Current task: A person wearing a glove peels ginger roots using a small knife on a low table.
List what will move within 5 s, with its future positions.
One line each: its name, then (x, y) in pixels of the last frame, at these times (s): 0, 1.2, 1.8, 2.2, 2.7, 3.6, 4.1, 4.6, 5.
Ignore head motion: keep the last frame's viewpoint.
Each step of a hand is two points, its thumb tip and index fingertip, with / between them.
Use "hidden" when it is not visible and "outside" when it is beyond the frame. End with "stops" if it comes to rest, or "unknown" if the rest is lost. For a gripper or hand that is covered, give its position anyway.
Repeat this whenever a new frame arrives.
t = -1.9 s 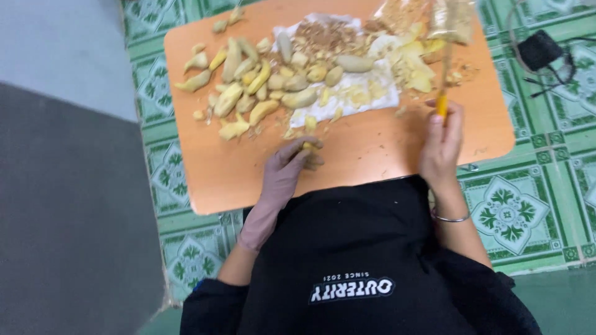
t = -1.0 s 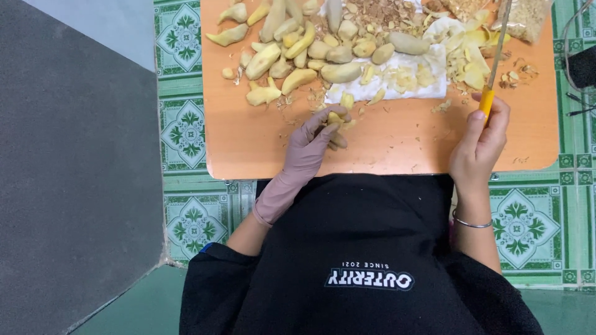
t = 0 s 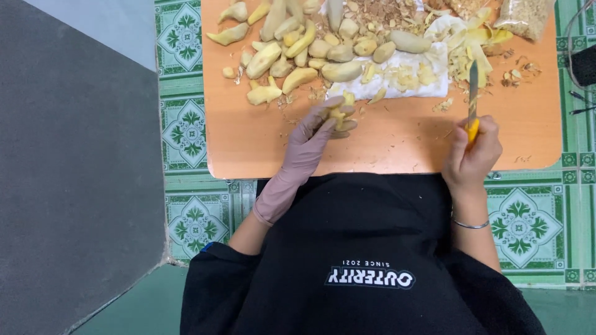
small knife with yellow handle: (472, 110) (387, 142) (388, 141) (400, 129) (394, 135) (393, 134) (395, 135) (405, 116) (397, 125)
small yellow ginger piece: (337, 115) (347, 125) (350, 124) (343, 123) (342, 119) stops
left hand: (334, 122)/(339, 100) (353, 142)/(351, 101) (357, 141)/(357, 102) (348, 135)/(351, 97) (343, 132)/(350, 97) (346, 127)/(339, 92) (345, 126)/(343, 93) stops
right hand: (461, 125)/(462, 125) (394, 147)/(404, 138) (395, 144)/(406, 135) (407, 137)/(414, 130) (402, 141)/(411, 134) (399, 142)/(409, 137) (400, 141)/(412, 137) (411, 129)/(418, 124) (405, 136)/(414, 130)

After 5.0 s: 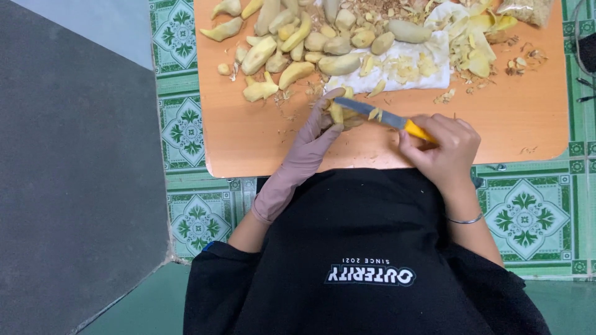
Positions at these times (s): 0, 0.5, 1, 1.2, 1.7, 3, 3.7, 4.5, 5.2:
small knife with yellow handle: (394, 120) (393, 121) (389, 128) (389, 127) (394, 119) (434, 96) (448, 100) (373, 130) (373, 130)
small yellow ginger piece: (336, 113) (334, 114) (333, 104) (333, 104) (336, 113) (323, 110) (333, 112) (324, 105) (325, 106)
left hand: (342, 123)/(341, 87) (338, 124)/(338, 89) (340, 121)/(334, 87) (338, 120)/(335, 87) (338, 126)/(340, 93) (321, 120)/(334, 94) (333, 124)/(341, 92) (321, 116)/(328, 84) (317, 116)/(330, 87)
right hand: (402, 131)/(412, 124) (399, 131)/(411, 125) (399, 135)/(409, 127) (398, 134)/(409, 126) (401, 127)/(412, 121) (440, 113)/(444, 104) (467, 114)/(469, 115) (389, 144)/(389, 130) (385, 142)/(386, 129)

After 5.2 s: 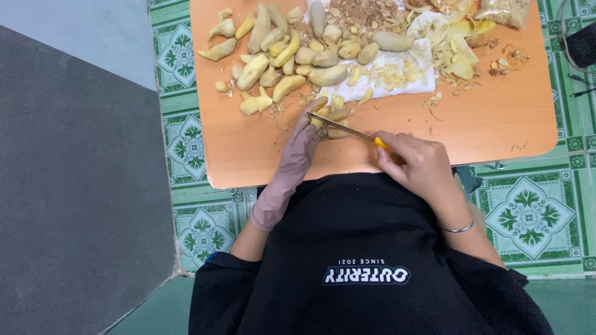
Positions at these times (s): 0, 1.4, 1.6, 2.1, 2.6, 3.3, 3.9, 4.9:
small knife with yellow handle: (365, 137) (375, 127) (371, 132) (370, 133) (370, 132) (372, 135) (437, 96) (423, 99)
small yellow ginger piece: (319, 116) (323, 116) (323, 115) (324, 115) (324, 114) (324, 112) (240, 40) (266, 48)
left hand: (312, 126)/(323, 98) (320, 128)/(324, 103) (320, 127)/(325, 102) (321, 126)/(327, 102) (320, 124)/(328, 101) (324, 124)/(328, 97) (248, 54)/(237, 19) (243, 19)/outside
right hand: (377, 148)/(377, 136) (389, 137)/(386, 125) (384, 142)/(382, 130) (383, 141)/(381, 131) (384, 141)/(382, 130) (389, 144)/(388, 132) (449, 113)/(454, 101) (435, 114)/(439, 107)

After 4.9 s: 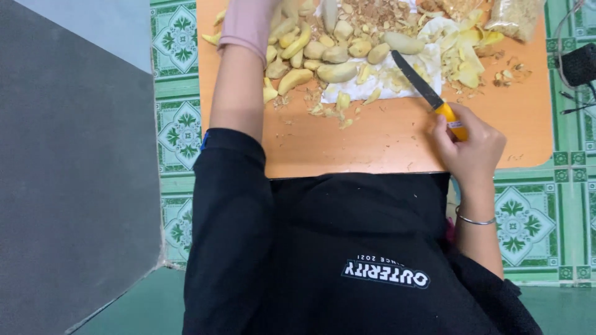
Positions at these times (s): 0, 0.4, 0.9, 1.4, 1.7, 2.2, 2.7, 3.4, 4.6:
small knife with yellow handle: (434, 100) (430, 99) (419, 111) (405, 130) (420, 107) (399, 122) (420, 105) (402, 122) (399, 126)
left hand: (254, 3)/outside (306, 2)/outside (355, 125)/(355, 113) (352, 127)/(356, 100) (350, 126)/(356, 102) (344, 122)/(350, 103) (351, 128)/(359, 107) (341, 120)/(350, 102) (355, 131)/(359, 105)
right hand: (444, 116)/(450, 108) (442, 116)/(446, 108) (425, 126)/(429, 121) (417, 133)/(421, 129) (431, 121)/(434, 110) (414, 130)/(419, 116) (429, 118)/(438, 102) (413, 132)/(421, 117) (409, 134)/(417, 118)

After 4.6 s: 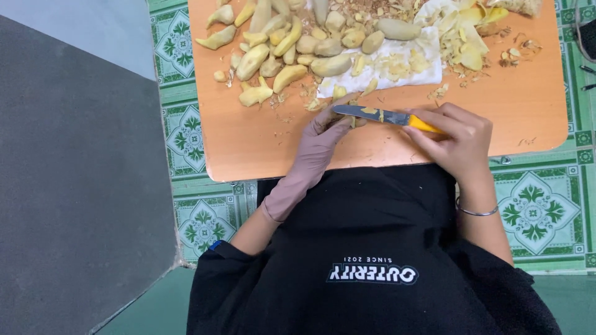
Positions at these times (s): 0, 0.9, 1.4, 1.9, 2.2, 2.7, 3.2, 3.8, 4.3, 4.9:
small knife with yellow handle: (396, 118) (398, 116) (435, 80) (402, 120) (402, 119) (402, 118) (412, 111) (402, 119) (402, 118) (406, 115)
right hand: (407, 126)/(415, 109) (408, 126)/(416, 109) (442, 98)/(448, 87) (409, 127)/(418, 111) (410, 126)/(418, 113) (411, 126)/(418, 113) (421, 120)/(429, 108) (413, 126)/(421, 117) (414, 125)/(421, 118) (416, 122)/(423, 112)

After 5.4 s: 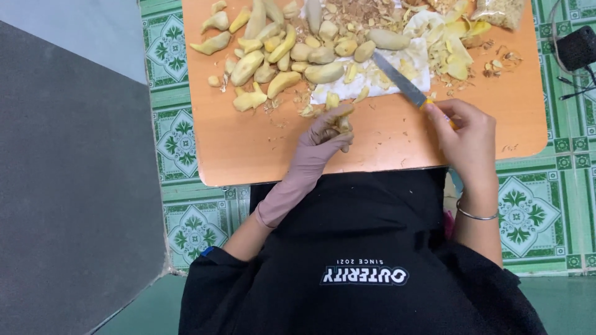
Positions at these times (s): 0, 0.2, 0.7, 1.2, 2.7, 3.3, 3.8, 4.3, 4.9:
small knife with yellow handle: (416, 96) (419, 97) (468, 109) (380, 130) (379, 130) (378, 134) (384, 126) (380, 132) (390, 120)
knobby pronged ginger piece: (343, 123) (343, 124) (345, 121) (344, 128) (339, 129) (332, 118) (333, 118) (335, 111) (336, 116)
left hand: (349, 140)/(350, 110) (347, 137)/(349, 103) (347, 138)/(348, 109) (351, 137)/(341, 115) (349, 132)/(336, 110) (343, 127)/(333, 112) (340, 127)/(332, 109) (337, 124)/(332, 97) (339, 127)/(335, 103)
right hand: (431, 109)/(433, 110) (433, 111)/(437, 110) (482, 129)/(492, 111) (384, 140)/(391, 128) (386, 137)/(389, 127) (384, 141)/(389, 131) (390, 132)/(395, 121) (385, 139)/(390, 129) (394, 129)/(399, 119)

